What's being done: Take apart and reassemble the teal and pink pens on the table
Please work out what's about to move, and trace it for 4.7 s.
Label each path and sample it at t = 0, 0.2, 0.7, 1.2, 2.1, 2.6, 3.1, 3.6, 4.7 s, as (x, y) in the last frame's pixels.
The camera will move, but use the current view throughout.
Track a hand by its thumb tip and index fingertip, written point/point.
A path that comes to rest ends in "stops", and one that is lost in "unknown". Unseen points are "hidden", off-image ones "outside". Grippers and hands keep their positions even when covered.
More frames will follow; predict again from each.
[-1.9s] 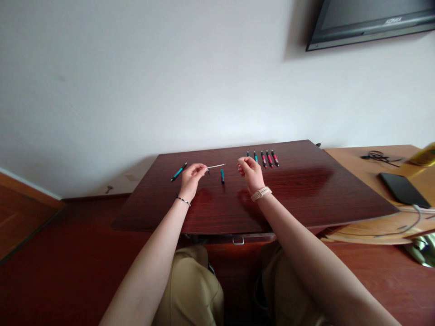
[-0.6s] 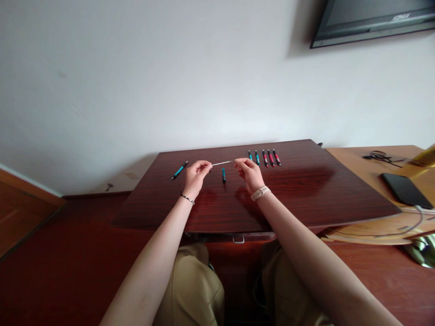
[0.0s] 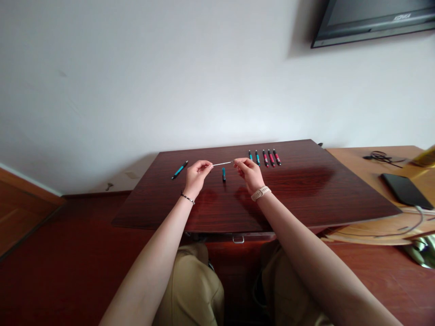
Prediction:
white ink refill: (222, 164) (222, 163) (222, 163) (222, 163) (222, 167) (230, 158) (236, 157) (229, 160) (228, 161)
left hand: (212, 166)/(211, 166) (212, 166)/(211, 166) (212, 165)/(211, 165) (213, 165)/(211, 165) (226, 167)/(225, 166) (239, 172)/(238, 177) (245, 178)/(258, 184) (245, 180)/(256, 186) (247, 180)/(253, 187)
right hand: (235, 161)/(237, 164) (237, 159)/(238, 163) (236, 160)/(238, 163) (235, 160)/(237, 164) (231, 159)/(232, 163) (242, 150)/(241, 155) (244, 147)/(240, 156) (241, 152)/(240, 156) (239, 153)/(239, 156)

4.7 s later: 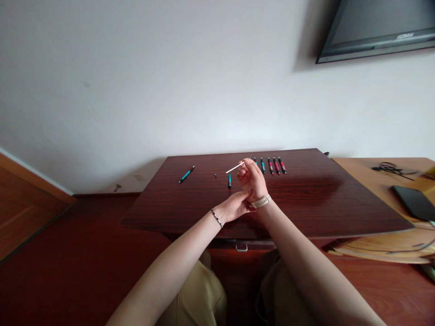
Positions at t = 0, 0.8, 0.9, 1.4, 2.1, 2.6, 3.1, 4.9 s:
left hand: (253, 187)/(259, 194) (251, 187)/(260, 195) (251, 187)/(260, 195) (252, 188)/(259, 193) (226, 177)/(223, 174) (231, 182)/(233, 182) (223, 183)/(227, 186) unknown
right hand: (246, 161)/(246, 163) (245, 161)/(244, 164) (244, 161)/(244, 164) (245, 161)/(244, 163) (232, 167)/(232, 166) (227, 174)/(225, 174) (221, 182)/(220, 182) (219, 183)/(216, 183)

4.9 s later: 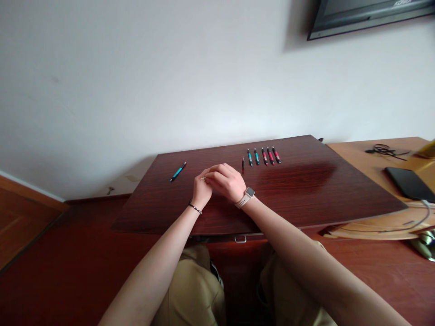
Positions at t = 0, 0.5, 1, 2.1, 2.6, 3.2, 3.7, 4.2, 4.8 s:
white ink refill: hidden (224, 161) (224, 161) (224, 162) (225, 162) (231, 157) (237, 153) (237, 149) (236, 149)
teal pen barrel: hidden (223, 178) (223, 177) (225, 179) (224, 179) (226, 170) (227, 169) (223, 168) (221, 168)
right hand: (209, 179)/(206, 179) (224, 164)/(224, 166) (224, 165)/(224, 167) (224, 166)/(225, 168) (224, 166)/(225, 168) (229, 159)/(231, 162) (235, 153)/(236, 158) (237, 149)/(234, 153) (236, 149)/(233, 154)

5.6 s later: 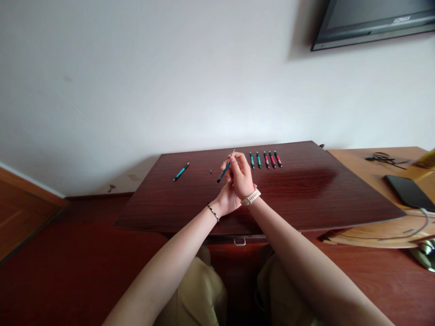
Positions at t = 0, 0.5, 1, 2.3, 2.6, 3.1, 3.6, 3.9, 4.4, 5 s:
white ink refill: (233, 152) (248, 153) (242, 160) (241, 159) (241, 160) (241, 160) (243, 156) (231, 156) (230, 158) (234, 160)
teal pen barrel: (224, 172) (235, 168) (229, 167) (227, 167) (230, 166) (228, 167) (236, 171) stops
left hand: (240, 174)/(251, 176) (228, 176)/(230, 177) (222, 173)/(221, 172) (220, 172)/(218, 171) (221, 173)/(220, 172) (220, 172)/(219, 171) (234, 180)/(234, 180) stops
right hand: (233, 156)/(230, 159) (246, 154)/(245, 158) (240, 157)/(241, 162) (240, 159)/(240, 162) (241, 158)/(242, 161) (239, 159)/(239, 164) (240, 158)/(239, 162) (234, 161)/(230, 163) (245, 170)/(238, 165) (243, 164)/(238, 158)

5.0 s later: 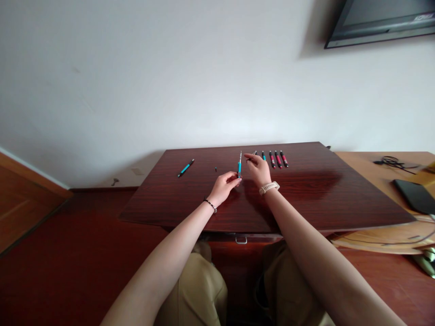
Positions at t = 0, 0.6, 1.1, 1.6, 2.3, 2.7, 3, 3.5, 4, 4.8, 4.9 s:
black pen top section: (249, 158) (251, 151) (252, 150) (256, 150) (255, 150) (245, 155) (244, 155) (249, 155) (245, 157) stops
left hand: (242, 179)/(242, 180) (244, 180)/(243, 180) (246, 181)/(243, 181) (246, 182)/(243, 182) (246, 182)/(243, 184) (244, 179)/(242, 181) (244, 179)/(241, 181) (232, 171)/(233, 171) (243, 179)/(240, 182) stops
right hand: (249, 162)/(244, 156) (252, 154)/(251, 143) (254, 152)/(253, 140) (259, 150)/(258, 138) (257, 153)/(253, 143) (246, 159)/(239, 152) (245, 159)/(240, 150) (245, 157)/(245, 153) (241, 159)/(244, 161) (241, 158)/(238, 155) (239, 160)/(237, 156)

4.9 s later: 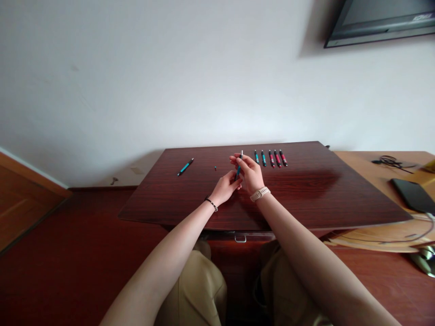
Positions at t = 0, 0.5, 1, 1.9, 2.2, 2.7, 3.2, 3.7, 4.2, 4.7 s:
black pen top section: (241, 157) (240, 162) (235, 162) stops
left hand: (244, 179)/(239, 182) (236, 170)/(235, 177) (234, 169)/(236, 174) (233, 167)/(232, 178) stops

